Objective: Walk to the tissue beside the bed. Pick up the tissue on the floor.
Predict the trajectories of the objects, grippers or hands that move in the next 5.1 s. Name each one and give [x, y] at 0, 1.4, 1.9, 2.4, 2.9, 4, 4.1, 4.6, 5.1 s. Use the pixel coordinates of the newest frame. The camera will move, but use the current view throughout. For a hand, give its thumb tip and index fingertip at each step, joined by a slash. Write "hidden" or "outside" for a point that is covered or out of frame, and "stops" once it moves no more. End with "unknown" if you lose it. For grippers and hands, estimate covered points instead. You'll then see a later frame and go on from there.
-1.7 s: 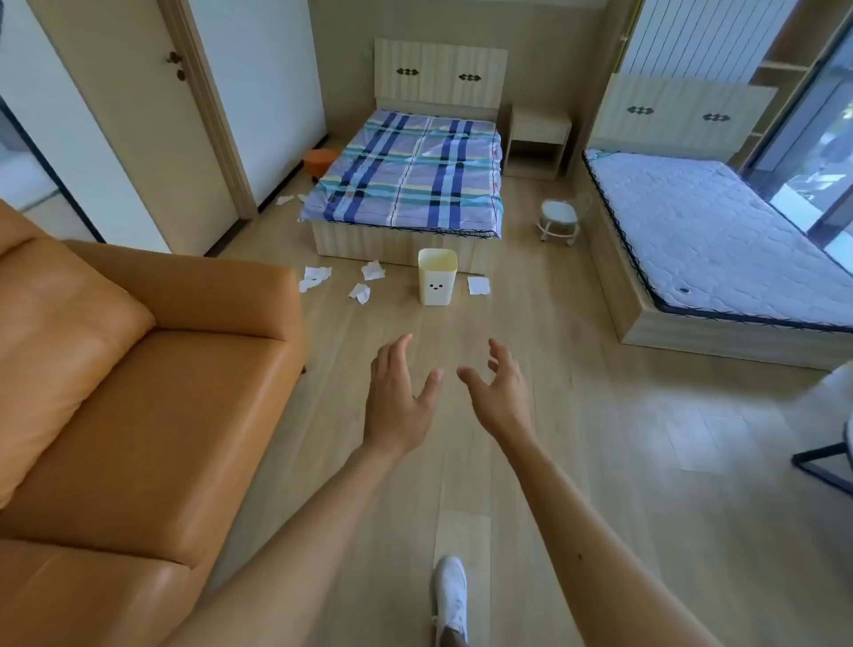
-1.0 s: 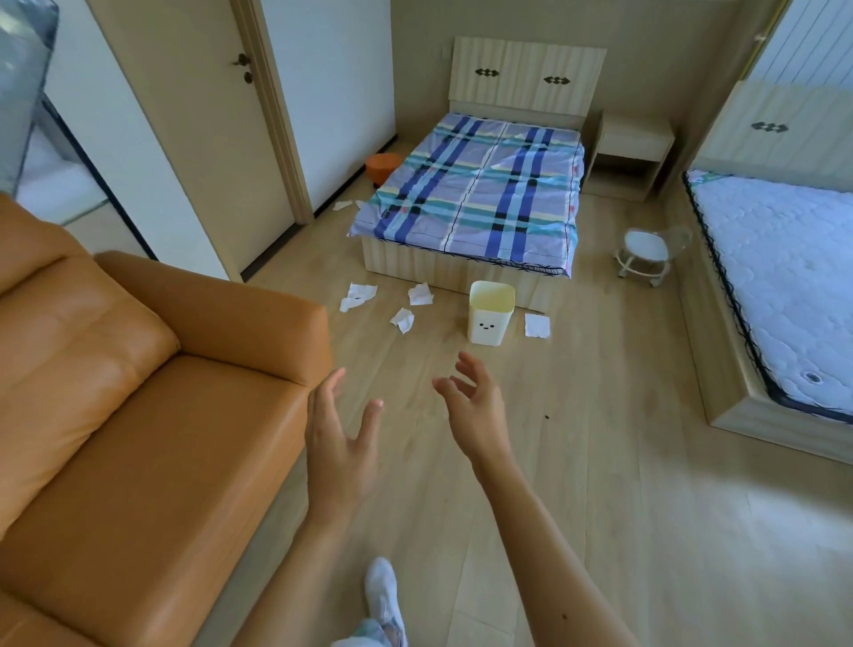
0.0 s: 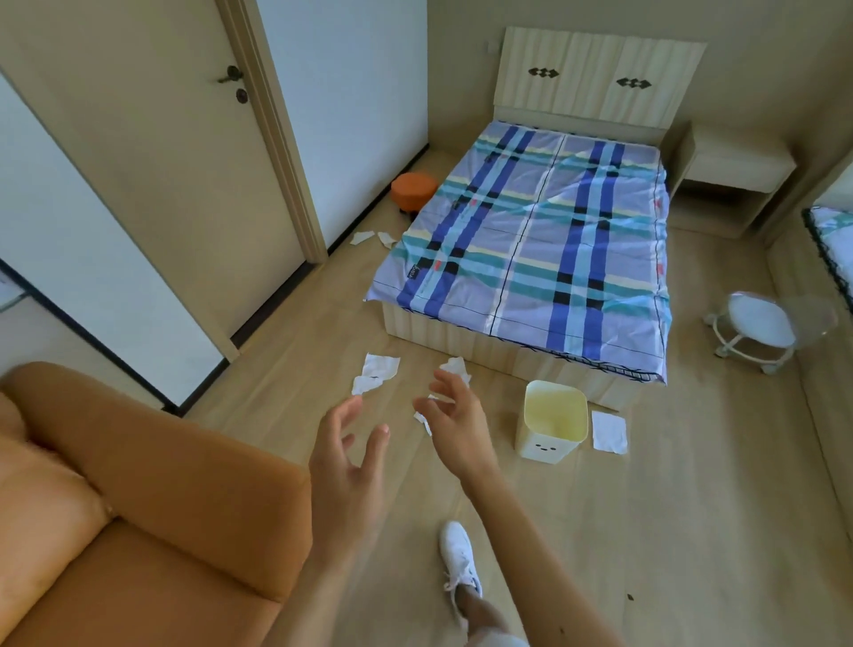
white tissue: [361, 237] [361, 237] [361, 237] [361, 237] [361, 237] [375, 228] [373, 224] [383, 179] [389, 212]
white tissue: [386, 240] [386, 240] [386, 240] [386, 240] [386, 240] [386, 228] [385, 221] [392, 188] [398, 217]
left hand: [381, 424]/[365, 395] [300, 127]/[298, 124] [325, 106]/[325, 105] [356, 172]/[357, 174] [370, 226]/[369, 225] [374, 221]/[375, 227] [373, 213]/[376, 220] [381, 185]/[385, 185] [378, 212]/[391, 211]
right hand: [419, 395]/[434, 365] [323, 143]/[334, 143] [343, 119]/[353, 124] [366, 181]/[374, 183] [377, 234]/[382, 233] [381, 229]/[385, 231] [377, 221]/[383, 225] [379, 189]/[379, 190] [382, 217]/[391, 217]

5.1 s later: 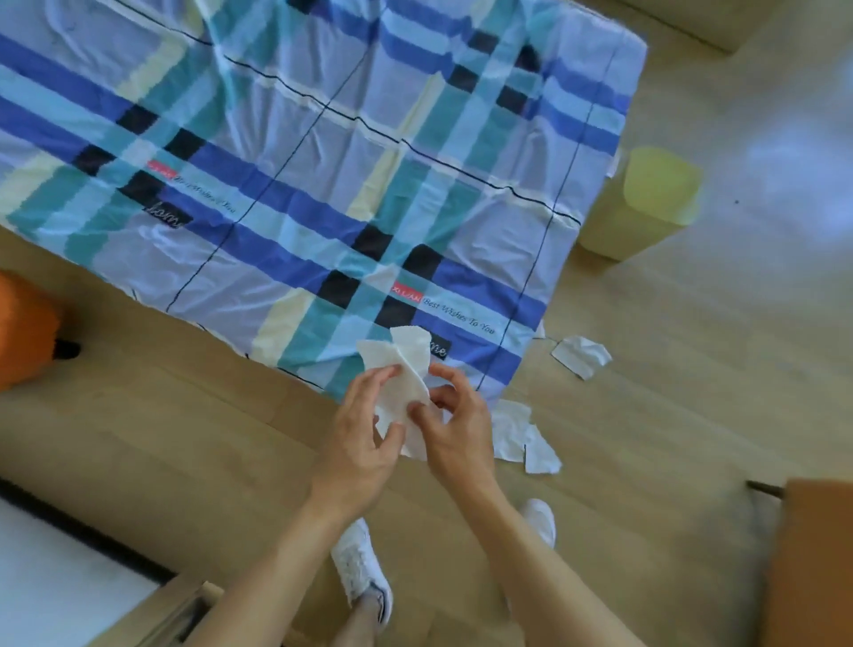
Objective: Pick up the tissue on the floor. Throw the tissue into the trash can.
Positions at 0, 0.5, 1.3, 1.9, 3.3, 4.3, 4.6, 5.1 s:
white tissue: [389, 376] [649, 428] hidden hidden hidden hidden hidden hidden
white tissue: [413, 350] [649, 421] hidden hidden hidden hidden hidden hidden
white tissue: [510, 428] [510, 428] [514, 412] [544, 365] hidden hidden hidden hidden
white tissue: [540, 454] [540, 454] [536, 443] [556, 389] hidden hidden hidden hidden
crumpled white tissue: [540, 328] [540, 328] [540, 328] [540, 328] outside outside outside [657, 82]
square white tissue: [614, 163] [614, 163] [614, 163] [614, 163] [614, 163] [614, 163] [614, 163] [603, 138]
left hand: [400, 417]/[401, 367] [638, 451]/[653, 429] [515, 437]/[517, 429] [539, 365]/[535, 364] outside/[826, 219] [838, 54]/[833, 31] [765, 38]/[756, 19] [652, 102]/[638, 100]
right hand: [416, 404]/[422, 370] [631, 448]/[634, 440] [543, 459]/[537, 452] [565, 398]/[568, 383] [828, 242]/[826, 236] outside/[829, 56] [767, 23]/[758, 21] [630, 146]/[618, 146]

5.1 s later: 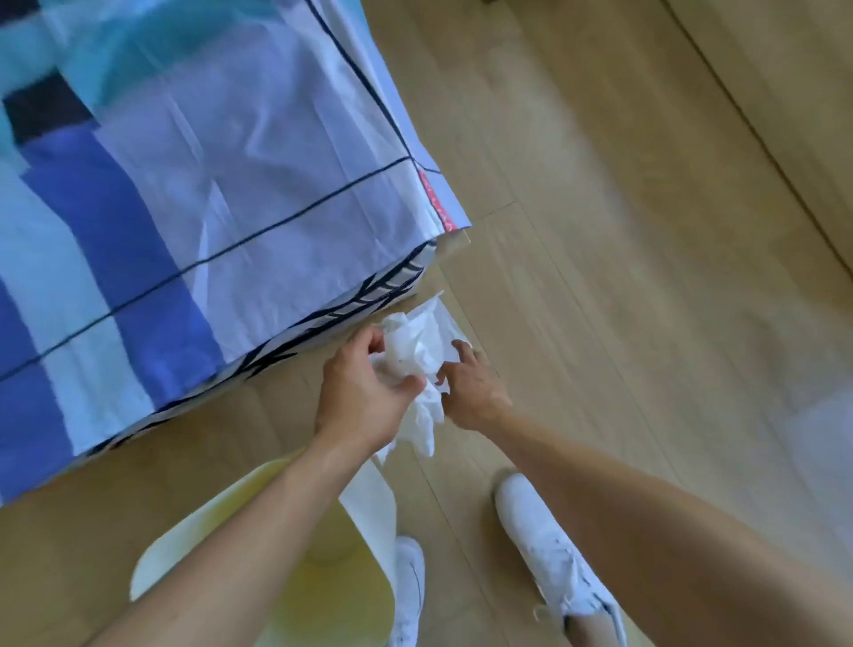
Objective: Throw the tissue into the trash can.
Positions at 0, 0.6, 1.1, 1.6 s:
crumpled white tissue: [412, 358] [419, 371] outside [259, 615]
square white tissue: [449, 336] [460, 396] hidden hidden
left hand: [420, 379]/[399, 351] [439, 393]/[403, 369] outside outside
right hand: [444, 396]/[437, 377] [477, 355]/[450, 367] outside outside

